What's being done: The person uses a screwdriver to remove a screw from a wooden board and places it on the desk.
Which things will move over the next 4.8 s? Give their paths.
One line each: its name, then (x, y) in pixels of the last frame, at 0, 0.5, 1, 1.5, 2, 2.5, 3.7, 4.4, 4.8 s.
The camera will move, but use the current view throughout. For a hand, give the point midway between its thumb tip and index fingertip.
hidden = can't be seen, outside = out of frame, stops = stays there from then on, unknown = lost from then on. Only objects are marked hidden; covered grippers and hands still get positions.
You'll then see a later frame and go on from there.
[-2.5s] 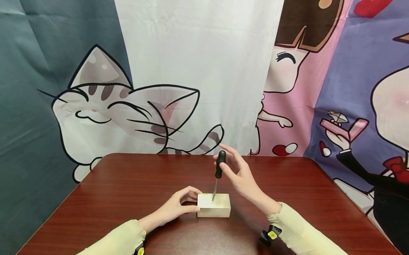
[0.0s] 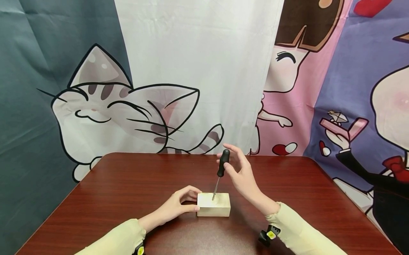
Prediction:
black-handled screwdriver: (221, 171) (221, 171) (221, 171) (221, 170) (222, 170) (222, 170) (224, 170) (231, 167) (241, 171)
right hand: (222, 155) (220, 156) (219, 157) (222, 156) (224, 154) (220, 156) (225, 155) (238, 160) (249, 168)

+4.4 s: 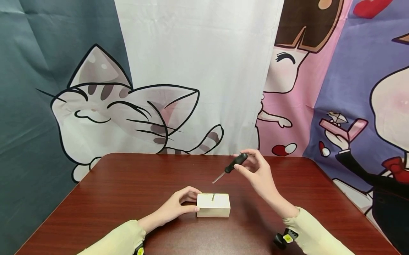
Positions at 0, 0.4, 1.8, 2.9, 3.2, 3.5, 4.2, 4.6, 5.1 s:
black-handled screwdriver: (231, 168) (241, 171) (262, 203) (265, 215) stops
left hand: (200, 202) (200, 202) (200, 203) (203, 189) (211, 193) (213, 195) (213, 200) stops
right hand: (237, 160) (249, 169) (268, 205) (274, 228) stops

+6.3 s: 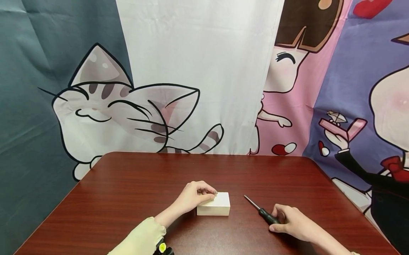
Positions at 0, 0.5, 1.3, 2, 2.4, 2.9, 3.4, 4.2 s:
small metal screw: (214, 196) (214, 196) (200, 189) (181, 189) (172, 189) (163, 194) (160, 197) (160, 199)
left hand: (215, 197) (214, 197) (200, 190) (180, 191) (170, 191) (162, 196) (158, 199) (158, 200)

